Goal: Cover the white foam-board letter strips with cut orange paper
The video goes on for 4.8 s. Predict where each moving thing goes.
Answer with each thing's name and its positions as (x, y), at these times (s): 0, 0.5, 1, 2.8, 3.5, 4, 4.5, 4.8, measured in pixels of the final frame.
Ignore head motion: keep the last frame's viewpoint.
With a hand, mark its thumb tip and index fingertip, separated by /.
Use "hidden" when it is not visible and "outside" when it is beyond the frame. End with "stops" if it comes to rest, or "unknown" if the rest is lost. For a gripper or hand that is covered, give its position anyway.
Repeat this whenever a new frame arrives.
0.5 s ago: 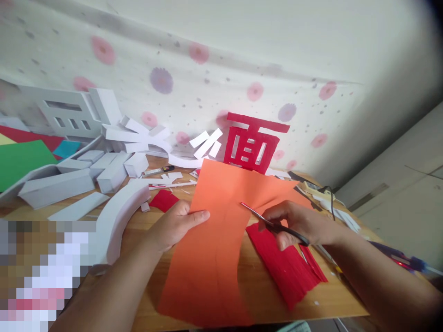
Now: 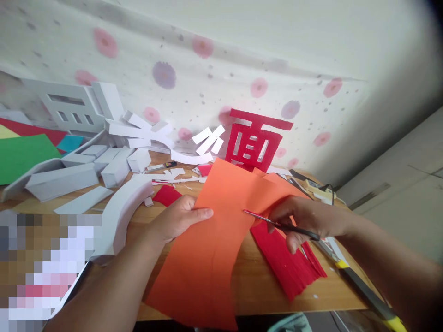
black-handled scissors: (278, 225) (273, 229) (268, 226) (259, 222) (266, 196) (228, 212) (235, 213) (234, 212)
orange paper sheet with traced curve: (215, 238) (213, 240) (211, 236) (209, 239) (201, 205) (195, 184) (182, 187) (179, 182)
right hand: (293, 259)/(283, 243) (284, 266)/(267, 245) (274, 250)/(263, 241) (265, 244)/(262, 240) (254, 185)/(249, 199) (215, 219)/(218, 212) (227, 221)/(217, 213) (228, 222)/(224, 221)

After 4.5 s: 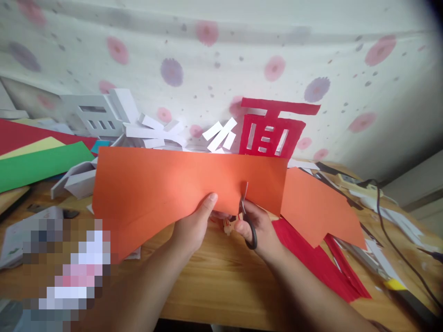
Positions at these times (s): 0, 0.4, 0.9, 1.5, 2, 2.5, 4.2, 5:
black-handled scissors: (245, 216) (244, 215) (238, 223) (233, 230) (234, 231) (233, 229) (234, 228) (274, 285)
orange paper sheet with traced curve: (187, 186) (184, 181) (189, 161) (201, 163) (204, 165) (205, 166) (207, 171) (191, 164)
left hand: (216, 194)/(216, 192) (213, 193)/(214, 194) (205, 185)/(206, 188) (201, 183)/(206, 185) (206, 185)/(209, 191) (205, 186)/(210, 190) (210, 189)/(213, 198) (197, 180)/(198, 188)
right hand: (235, 225)/(226, 214) (236, 227)/(233, 223) (232, 247)/(225, 222) (227, 254)/(224, 228) (229, 251)/(227, 230) (228, 254)/(227, 232) (225, 251)/(226, 230) (305, 324)/(246, 317)

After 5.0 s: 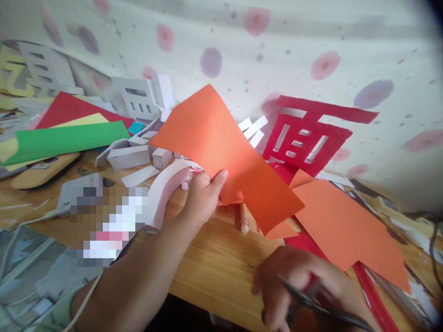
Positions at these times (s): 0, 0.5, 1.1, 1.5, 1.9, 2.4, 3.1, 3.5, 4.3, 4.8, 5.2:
black-handled scissors: (315, 302) (285, 241) (297, 252) (270, 239) (267, 236) (269, 233) (267, 232) (268, 233) (268, 231) (268, 232) (267, 235)
orange paper sheet with traced curve: (223, 155) (230, 149) (243, 171) (242, 168) (241, 164) (249, 162) (248, 163) (249, 163) (246, 164) (245, 175) (247, 194)
left hand: (227, 172)/(225, 181) (237, 179)/(239, 180) (245, 186)/(247, 189) (243, 184)/(245, 191) (249, 191)/(246, 204) (254, 199)/(251, 209) (255, 200)/(250, 211) (256, 201)/(252, 210) (254, 198)/(246, 210) (249, 192)/(243, 203) (249, 195)/(250, 200)
right hand: outside/(272, 325) (280, 265)/(276, 258) (323, 288)/(273, 251) (273, 253)/(253, 244) (271, 247)/(251, 244) (267, 241)/(257, 241) (263, 242)/(255, 242) (264, 245)/(255, 243) (265, 243)/(256, 244) (260, 247)/(257, 247) (264, 250)/(259, 250)

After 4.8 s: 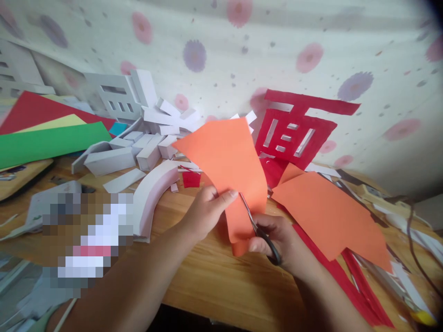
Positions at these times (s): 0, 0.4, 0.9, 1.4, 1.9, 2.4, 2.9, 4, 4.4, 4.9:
orange paper sheet with traced curve: (234, 173) (236, 193) (237, 193) (234, 189) (237, 190) (237, 191) (237, 191) (240, 198) (239, 203) (240, 207)
left hand: (238, 191)/(234, 203) (239, 194)/(240, 199) (240, 196)/(242, 192) (239, 195)/(237, 198) (235, 191)/(233, 197) (237, 193)/(237, 195) (239, 198)/(238, 195) (244, 204)/(243, 202) (237, 194)/(235, 199) (236, 195)/(236, 196)
right hand: (250, 248)/(248, 247) (254, 251)/(251, 249) (256, 250)/(255, 249) (253, 251)/(254, 251) (258, 254)/(251, 249) (258, 253)/(255, 251) (262, 260)/(254, 251) (262, 258)/(249, 249) (257, 255)/(247, 248) (260, 262)/(246, 251)

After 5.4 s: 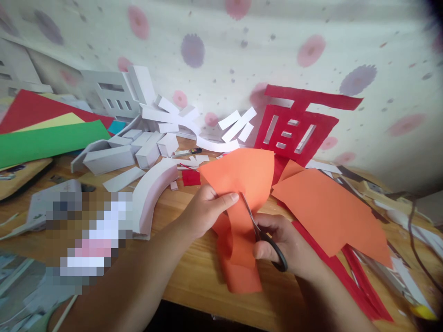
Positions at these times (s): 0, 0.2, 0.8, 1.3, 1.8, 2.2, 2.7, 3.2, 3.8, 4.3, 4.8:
orange paper sheet with traced curve: (239, 207) (238, 210) (239, 213) (239, 217) (237, 217) (237, 218) (237, 220) (238, 223) (238, 224) (239, 226) (239, 231)
left hand: (238, 195)/(237, 194) (237, 195)/(237, 196) (241, 200)/(241, 200) (243, 203)/(241, 203) (235, 191)/(234, 196) (237, 194)/(234, 200) (236, 193)/(235, 199) (240, 198)/(238, 203) (241, 199)/(240, 204) (243, 202)/(242, 204) (238, 196)/(239, 198)
right hand: (258, 256)/(247, 246) (257, 255)/(252, 248) (257, 255)/(246, 244) (258, 256)/(245, 243) (250, 249)/(258, 246) (256, 255)/(246, 244) (253, 250)/(249, 244) (251, 247)/(244, 242) (251, 248)/(244, 240) (248, 246)/(244, 237) (248, 249)/(243, 240)

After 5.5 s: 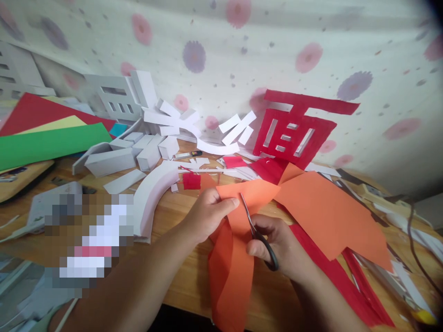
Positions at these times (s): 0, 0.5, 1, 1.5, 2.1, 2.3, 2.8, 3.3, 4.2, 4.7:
black-handled scissors: (256, 233) (255, 233) (254, 234) (254, 233) (254, 232) (256, 232) (257, 231) (257, 230) (288, 198) (317, 242)
orange paper sheet with traced curve: (238, 236) (236, 238) (235, 248) (235, 249) (235, 245) (236, 245) (240, 245) (239, 244) (242, 217) (241, 198)
left hand: (238, 201)/(240, 203) (240, 203)/(240, 205) (240, 206)/(239, 213) (241, 208)/(241, 215) (241, 206)/(239, 211) (243, 206)/(239, 212) (246, 208)/(247, 212) (247, 207)/(249, 210) (229, 181)/(224, 184) (221, 175)/(216, 181)

